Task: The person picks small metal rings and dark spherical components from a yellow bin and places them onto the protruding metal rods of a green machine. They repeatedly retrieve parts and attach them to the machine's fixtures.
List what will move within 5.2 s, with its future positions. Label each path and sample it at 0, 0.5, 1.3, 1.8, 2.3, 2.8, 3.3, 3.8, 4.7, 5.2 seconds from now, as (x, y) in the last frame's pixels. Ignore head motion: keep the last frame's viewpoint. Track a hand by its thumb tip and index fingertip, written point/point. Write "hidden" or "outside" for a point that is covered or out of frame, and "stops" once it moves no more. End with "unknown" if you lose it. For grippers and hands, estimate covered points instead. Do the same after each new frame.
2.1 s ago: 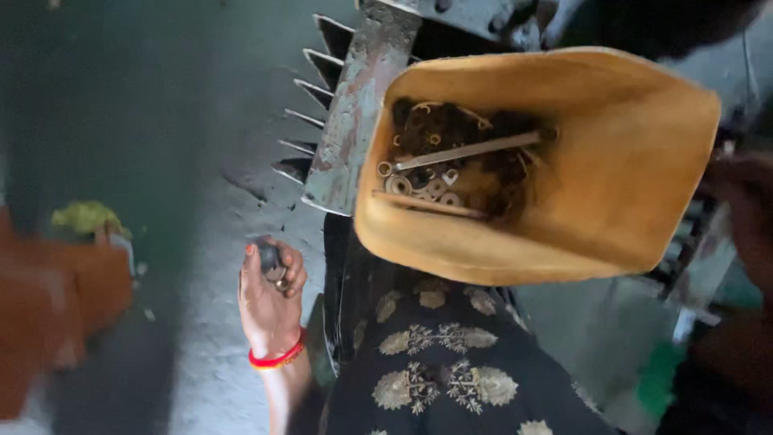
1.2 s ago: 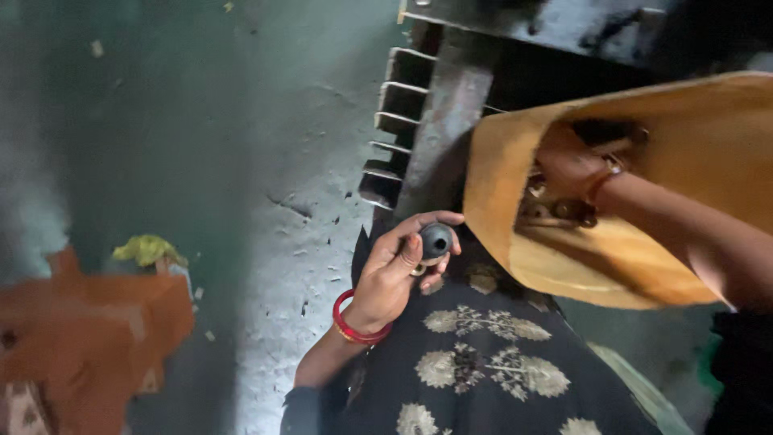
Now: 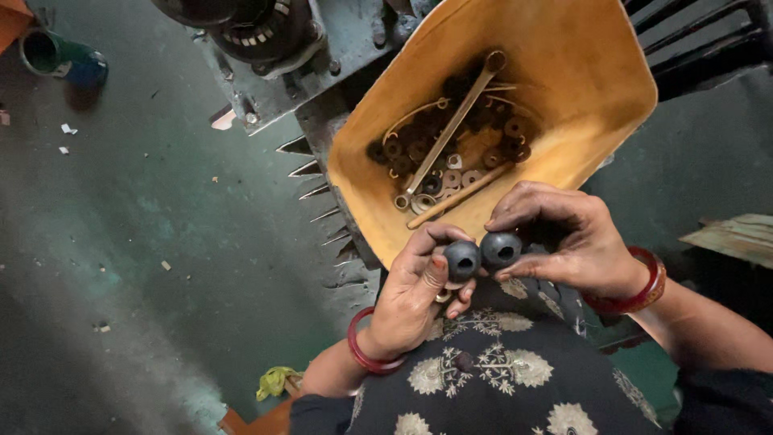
dark rubber ball with hole: (460, 260) (412, 239) hidden hidden hidden hidden hidden hidden hidden hidden
dark rubber ball with hole: (500, 250) (691, 120) hidden hidden (492, 219) (469, 223) (463, 223) (454, 235) hidden hidden
dark rubber ball with hole: hidden hidden hidden (424, 187) (438, 238) (436, 237) (436, 242) (433, 267) (460, 272) (462, 276)
left hand: (436, 255)/(463, 238) (387, 248)/(400, 219) (423, 268)/(435, 249) (401, 253)/(401, 220) (423, 256)/(430, 224) (420, 254)/(430, 221) (430, 260)/(431, 230) (422, 273)/(428, 267) (448, 277)/(449, 270) (447, 282)/(451, 276)
right hand: (506, 277)/(499, 232) (630, 146)/(623, 118) (452, 142)/(451, 122) (445, 191)/(421, 165) (458, 249)/(435, 203) (492, 235)/(457, 190) (489, 229)/(460, 194) (477, 241)/(453, 208) (525, 97)/(499, 96) (546, 109)/(542, 110)

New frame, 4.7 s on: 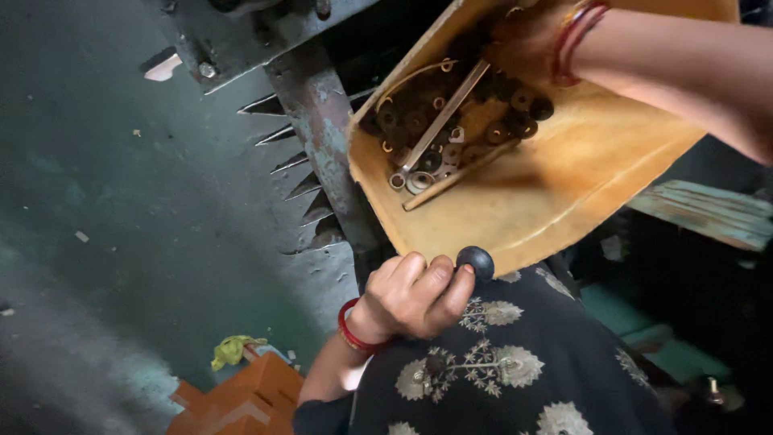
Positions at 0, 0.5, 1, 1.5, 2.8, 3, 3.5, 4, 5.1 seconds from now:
dark rubber ball with hole: (475, 265) (479, 271) (483, 270) (483, 265) (489, 274) (492, 277) (491, 280) (465, 273) (643, 229)
dark rubber ball with hole: hidden hidden hidden (453, 127) hidden hidden hidden (577, 152) (699, 127)
left hand: (457, 268)/(466, 265) (459, 275)/(471, 273) (472, 280)/(475, 274) (467, 275)/(474, 267) (482, 285)/(482, 278) (477, 283)/(484, 279) (476, 286)/(482, 283) (447, 281)/(452, 273) (648, 258)/(622, 224)
right hand: (522, 62)/(491, 57) (540, 77)/(534, 77) (496, 88)/(499, 84) (472, 136)/(448, 111) (459, 124)/(448, 116) (462, 132)/(458, 121) (453, 121)/(451, 108) (562, 163)/(548, 138) (720, 137)/(698, 108)

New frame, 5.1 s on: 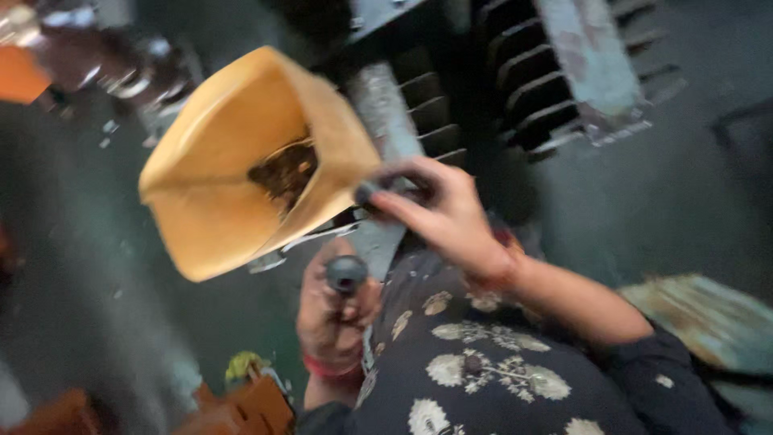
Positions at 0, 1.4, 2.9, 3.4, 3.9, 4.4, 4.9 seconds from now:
dark rubber ball with hole: (368, 196) outside outside outside outside hidden hidden
brass washers: hidden (717, 69) outside hidden hidden hidden hidden
left hand: (314, 291)/(344, 269) (702, 38)/(738, 39) outside outside outside outside outside
right hand: (384, 205)/(376, 183) outside outside outside outside outside outside

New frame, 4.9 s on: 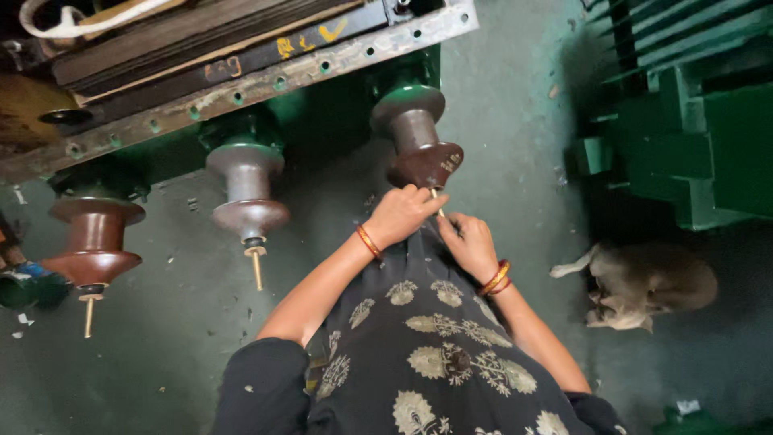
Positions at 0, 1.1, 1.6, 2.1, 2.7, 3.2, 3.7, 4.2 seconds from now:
dark rubber ball with hole: hidden hidden hidden hidden (422, 266) (420, 264) (416, 249) hidden
left hand: (428, 211)/(443, 195) (479, 289)/(481, 284) (459, 277)/(461, 274) (427, 251)/(422, 245) (408, 232)/(412, 229) (410, 240)/(412, 236) (403, 232)/(416, 230) (400, 237)/(410, 234)
right hand: (439, 218)/(445, 223) (473, 271)/(477, 269) (474, 293)/(477, 287) (432, 269)/(438, 272) (414, 272)/(427, 259) (417, 268)/(429, 258) (406, 250)/(420, 256) (413, 247)/(394, 268)

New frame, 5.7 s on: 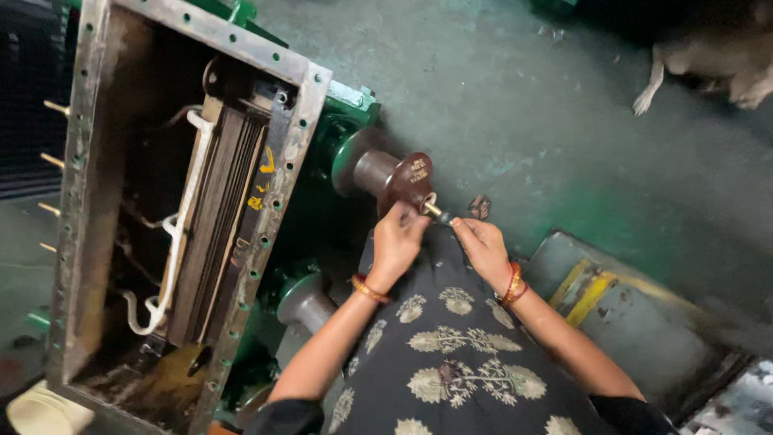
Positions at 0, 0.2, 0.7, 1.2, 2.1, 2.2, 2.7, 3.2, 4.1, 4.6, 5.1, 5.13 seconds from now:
dark rubber ball with hole: (444, 219) (458, 220) (490, 224) (491, 223) hidden hidden hidden (448, 195) (479, 163) (491, 160) (468, 189) (467, 190)
brass washers: hidden hidden hidden hidden hidden hidden hidden hidden (510, 188) (536, 176) (541, 210) (541, 212)
left hand: (431, 218)/(428, 215) (436, 209)/(457, 215) (488, 212)/(498, 210) (493, 214)/(504, 209) (464, 212)/(462, 208) (465, 211)/(459, 207) (442, 194)/(460, 207) (454, 194)/(476, 203) (483, 165)/(502, 165) (500, 164)/(524, 161) (515, 196)/(514, 182) (515, 195)/(516, 180)
right hand: (454, 219)/(454, 235) (465, 219)/(471, 236) (488, 235)/(507, 231) (495, 206)/(500, 242) (441, 208)/(460, 222) (436, 218)/(464, 215) (414, 198)/(439, 229) (478, 212)/(484, 207) (472, 156)/(484, 167) (487, 153)/(503, 169) (457, 168)/(461, 205) (455, 167)/(459, 205)

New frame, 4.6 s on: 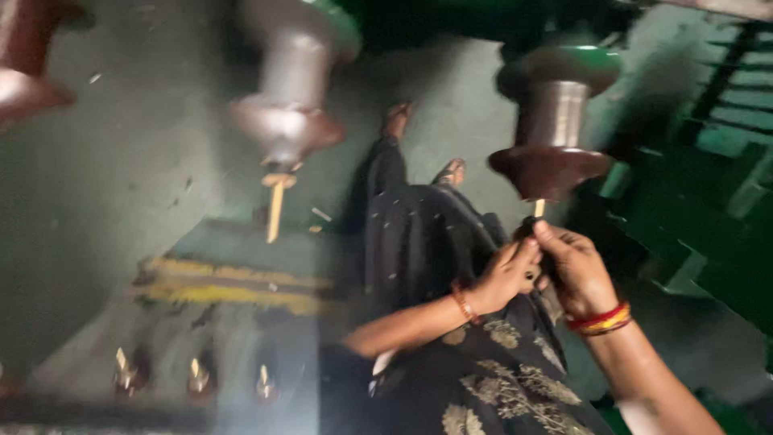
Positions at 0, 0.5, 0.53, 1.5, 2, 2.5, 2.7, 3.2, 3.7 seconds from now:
dark rubber ball with hole: (530, 227) (523, 233) (522, 231) (518, 227) (522, 230) (510, 232) (518, 229) (510, 227) (508, 226)
brass washers: (529, 275) (503, 293) (501, 295) hidden hidden hidden hidden hidden hidden
left hand: (532, 239)/(538, 259) (510, 267)/(516, 257) (509, 266)/(517, 257) (523, 259)/(519, 276) (517, 273)/(516, 283) (516, 270)/(509, 287) (513, 278)/(508, 296) (517, 265)/(512, 287) (509, 271)/(504, 281)
right hand: (544, 226)/(526, 242) (548, 216)/(509, 235) (548, 214)/(510, 233) (533, 222)/(511, 231) (537, 217)/(514, 238) (515, 233)/(496, 246) (540, 220)/(503, 227) (518, 224)/(503, 241) (530, 212)/(494, 217)

